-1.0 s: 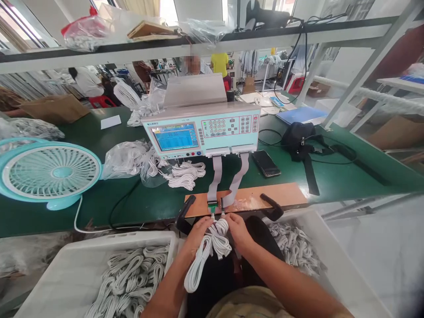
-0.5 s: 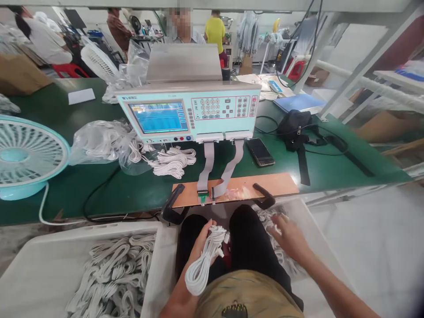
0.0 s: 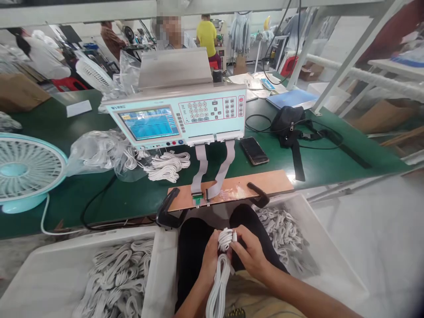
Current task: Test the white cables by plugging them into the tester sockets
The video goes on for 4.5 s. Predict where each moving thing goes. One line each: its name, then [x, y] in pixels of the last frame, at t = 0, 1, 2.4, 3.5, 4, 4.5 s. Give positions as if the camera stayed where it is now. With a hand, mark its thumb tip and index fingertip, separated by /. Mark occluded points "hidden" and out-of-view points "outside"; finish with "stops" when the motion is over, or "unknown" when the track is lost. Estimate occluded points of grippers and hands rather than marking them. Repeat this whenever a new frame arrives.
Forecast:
coiled white cable: [227, 239] [208, 247] [209, 223] hidden hidden hidden
coiled white cable: [218, 288] hidden [190, 260] hidden hidden [206, 258]
right hand: [234, 241]/[231, 240] [216, 245]/[210, 245] [205, 207]/[208, 214] unknown

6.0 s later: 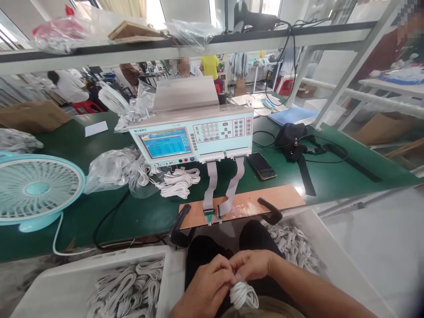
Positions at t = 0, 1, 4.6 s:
coiled white cable: [243, 295] [224, 246] hidden
left hand: [227, 283]/[236, 287] [214, 233]/[219, 238] unknown
right hand: [236, 282]/[231, 282] [219, 226]/[220, 233] unknown

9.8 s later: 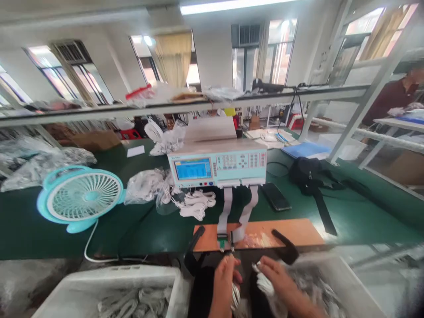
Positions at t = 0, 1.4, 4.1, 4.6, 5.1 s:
coiled white cable: [235, 299] [246, 307] hidden [229, 276] [233, 277]
right hand: [260, 266]/[266, 276] [249, 299]/[244, 298] unknown

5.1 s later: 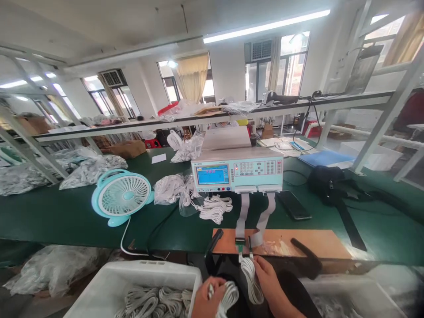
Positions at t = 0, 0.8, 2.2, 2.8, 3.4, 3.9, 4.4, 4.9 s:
coiled white cable: [252, 280] [250, 275] [251, 275] [251, 273] [256, 300] [274, 316] [275, 314] outside
coiled white cable: [226, 299] [239, 297] [238, 289] [239, 287] outside outside outside outside
left hand: [228, 280]/[228, 285] [242, 257]/[246, 263] [243, 255]/[241, 268] [244, 257]/[241, 267] [246, 272]/[243, 286] [267, 280]/[266, 295] [266, 299]/[267, 313] [259, 298]/[251, 314]
right hand: [250, 257]/[250, 266] [252, 257]/[251, 269] [249, 256]/[248, 264] [249, 257]/[250, 267] [253, 270]/[259, 284] outside/[284, 312] outside/[281, 313] [265, 308]/outside

